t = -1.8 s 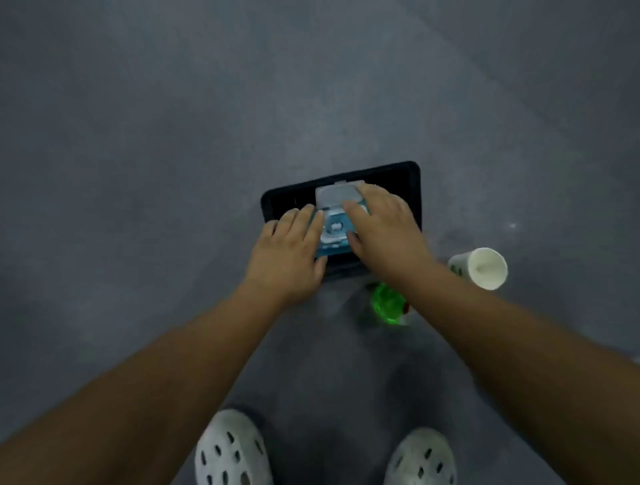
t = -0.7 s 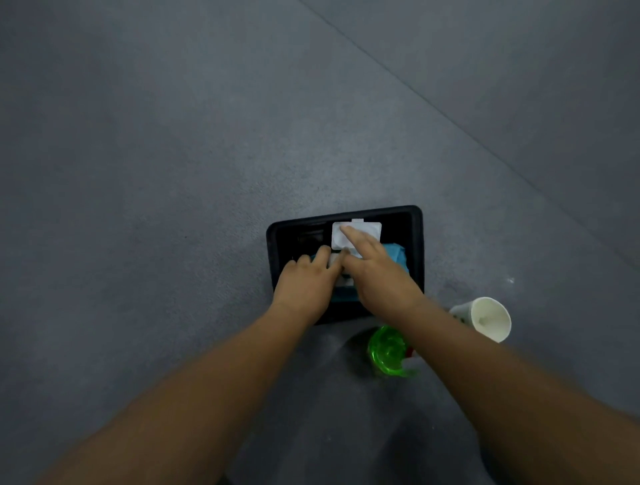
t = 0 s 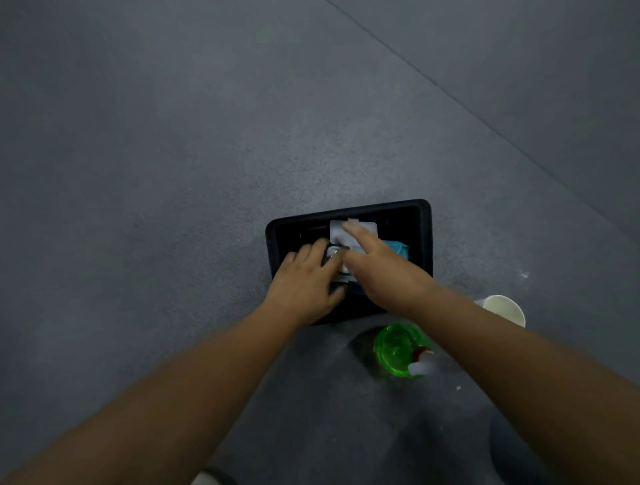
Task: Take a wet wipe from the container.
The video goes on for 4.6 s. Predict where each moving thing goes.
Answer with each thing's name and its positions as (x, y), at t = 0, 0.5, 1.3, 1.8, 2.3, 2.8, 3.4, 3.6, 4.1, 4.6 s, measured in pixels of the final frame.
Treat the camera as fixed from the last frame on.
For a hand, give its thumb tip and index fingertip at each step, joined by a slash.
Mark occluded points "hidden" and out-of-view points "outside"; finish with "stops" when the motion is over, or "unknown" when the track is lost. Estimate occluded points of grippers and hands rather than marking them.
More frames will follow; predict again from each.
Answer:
white wet wipe: (339, 260) (343, 267) (340, 265) (348, 263) (343, 257) (350, 261) (340, 259) (345, 260) (348, 254) (353, 252)
left hand: (341, 284)/(337, 248) (340, 275)/(337, 248) (328, 269)/(329, 255) (336, 280)/(334, 252) (303, 266)/(312, 251) (355, 302)/(337, 237) (337, 269)/(329, 252) (351, 264)/(326, 237) (328, 260)/(326, 239) (326, 265)/(316, 225)
right hand: (359, 267)/(337, 242) (357, 269)/(347, 256) (357, 274)/(359, 260) (376, 274)/(368, 262) (400, 262)/(387, 248) (373, 249)/(379, 247) (351, 258)/(356, 247) (370, 266)/(374, 253) (373, 256)/(380, 251) (384, 235)/(388, 231)

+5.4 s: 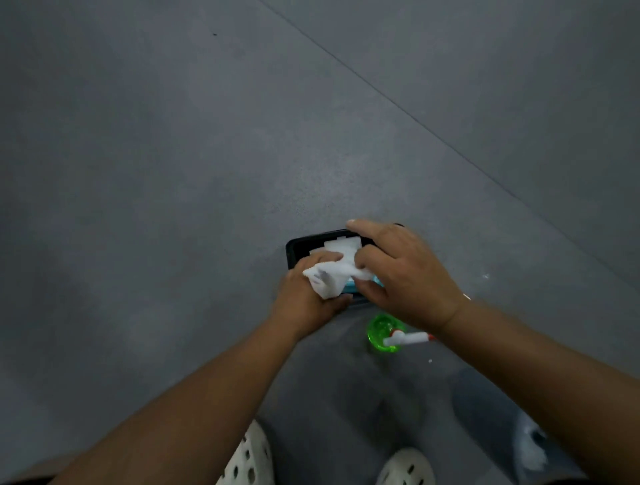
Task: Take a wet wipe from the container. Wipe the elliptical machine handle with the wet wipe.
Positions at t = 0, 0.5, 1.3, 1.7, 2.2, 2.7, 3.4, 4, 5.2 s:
white wet wipe: (331, 277) (458, 217) hidden hidden hidden hidden hidden hidden hidden
right hand: (355, 267)/(364, 263) outside/(617, 150) unknown

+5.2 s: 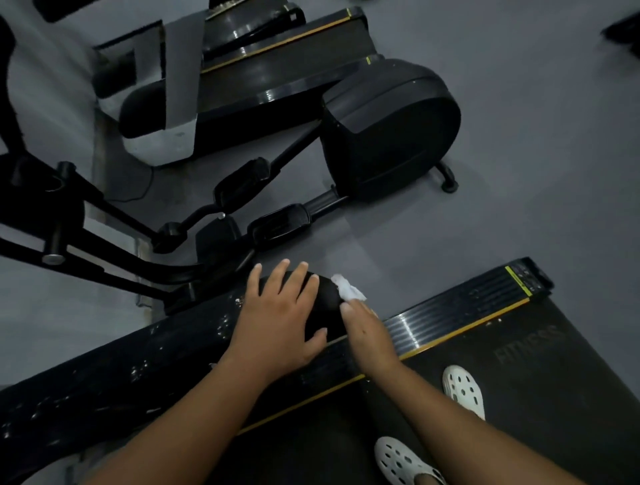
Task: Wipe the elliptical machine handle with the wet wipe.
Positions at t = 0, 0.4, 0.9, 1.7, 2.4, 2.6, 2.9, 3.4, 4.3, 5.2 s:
white wet wipe: (347, 290) (344, 285) (344, 294) (358, 301) (348, 300) (319, 287) (296, 279) (277, 305) (237, 300) (235, 322)
left hand: (323, 331)/(309, 282) (331, 329)/(319, 290) (329, 326)/(319, 290) (328, 325)/(317, 289) (325, 325)/(317, 280) (289, 332)/(269, 275) (279, 340)/(254, 280) (261, 354)/(233, 295) (241, 373)/(214, 314) (215, 407)/(197, 333)
right hand: (344, 304)/(331, 300) (337, 300)/(331, 278) (345, 308)/(333, 307) (352, 316)/(347, 293) (344, 317)/(339, 290) (312, 318)/(307, 285) (280, 313)/(281, 277) (273, 360)/(272, 307) (235, 370)/(229, 322) (219, 375)/(236, 331)

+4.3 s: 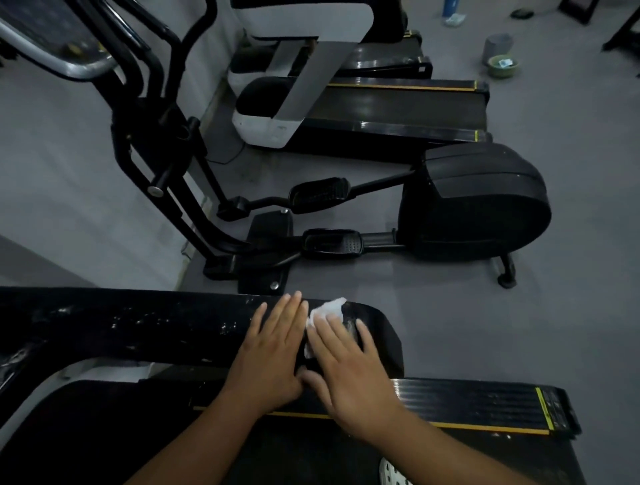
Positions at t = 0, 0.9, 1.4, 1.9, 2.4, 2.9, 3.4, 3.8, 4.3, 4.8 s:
white wet wipe: (327, 312) (319, 329) (317, 301) (319, 318) (312, 319) (299, 303) (307, 318) (304, 303) (288, 299) (302, 301)
left hand: (303, 371)/(297, 311) (269, 388)/(277, 319) (266, 385)/(276, 316) (259, 375)/(265, 314) (260, 371)/(265, 312) (251, 369)/(252, 309) (250, 346)/(251, 291) (250, 345)/(253, 302) (246, 348)/(248, 290) (246, 347)/(247, 290)
right hand: (307, 368)/(312, 326) (292, 366)/(311, 335) (309, 320)/(308, 308) (307, 356)/(309, 324) (293, 354)/(307, 318) (267, 338)/(293, 310) (288, 349)/(307, 317) (277, 332)/(299, 304) (277, 338)/(274, 310) (274, 331)/(297, 299)

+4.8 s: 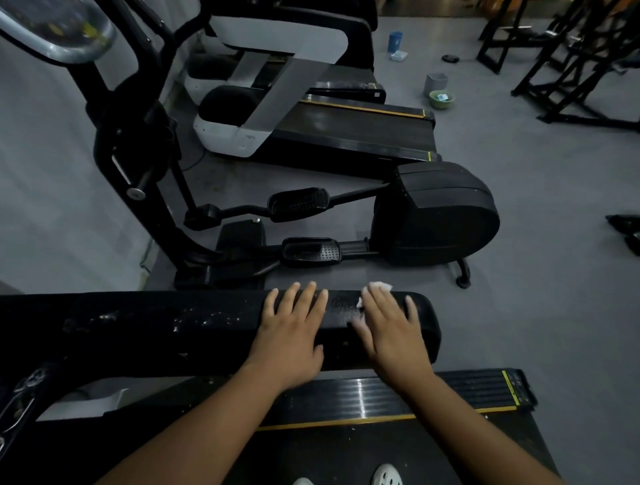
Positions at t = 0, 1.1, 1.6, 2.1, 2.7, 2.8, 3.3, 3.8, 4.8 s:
white wet wipe: (375, 291) (346, 304) (330, 300) (317, 301) (320, 307) (313, 307) (309, 294) (309, 293) (293, 288)
left hand: (325, 339)/(323, 283) (308, 343)/(298, 280) (306, 345)/(300, 281) (295, 345)/(289, 282) (294, 346)/(288, 281) (294, 346)/(288, 281) (294, 344)/(288, 282) (278, 343)/(264, 280) (272, 344)/(265, 282)
right hand: (356, 320)/(363, 292) (340, 335)/(338, 309) (327, 307)/(328, 293) (298, 353)/(297, 319) (329, 309)/(324, 285) (319, 302)/(318, 301) (296, 319)/(303, 293) (309, 345)/(294, 313) (265, 327)/(274, 295)

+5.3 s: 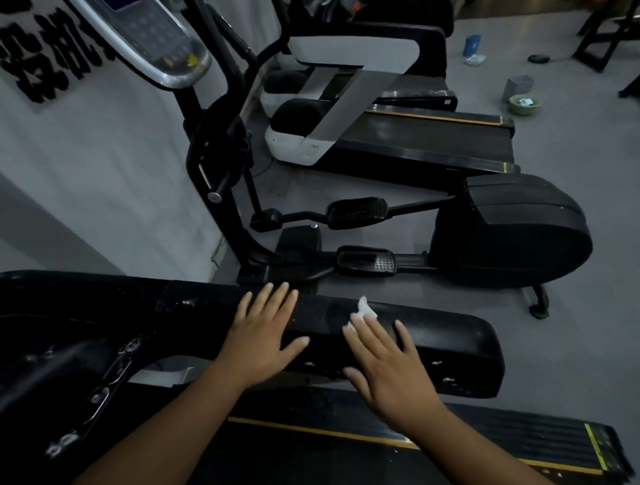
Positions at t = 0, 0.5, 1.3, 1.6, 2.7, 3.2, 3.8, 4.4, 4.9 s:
white wet wipe: (364, 310) (359, 295) (313, 291) (325, 292) (288, 314) (282, 293) (262, 309) (237, 296) (237, 311)
left hand: (309, 334)/(294, 284) (302, 346)/(292, 287) (269, 337)/(262, 280) (253, 331)/(255, 283) (250, 335)/(252, 280) (230, 337)/(230, 277) (216, 334)/(216, 275) (211, 343)/(221, 285) (207, 334)/(205, 277)
right hand: (349, 369)/(351, 332) (329, 322)/(345, 301) (268, 319)/(299, 292) (281, 315)/(312, 289) (263, 347)/(287, 316) (248, 309)/(285, 289) (239, 342)/(262, 310) (205, 326)/(238, 296) (219, 353)/(236, 315)

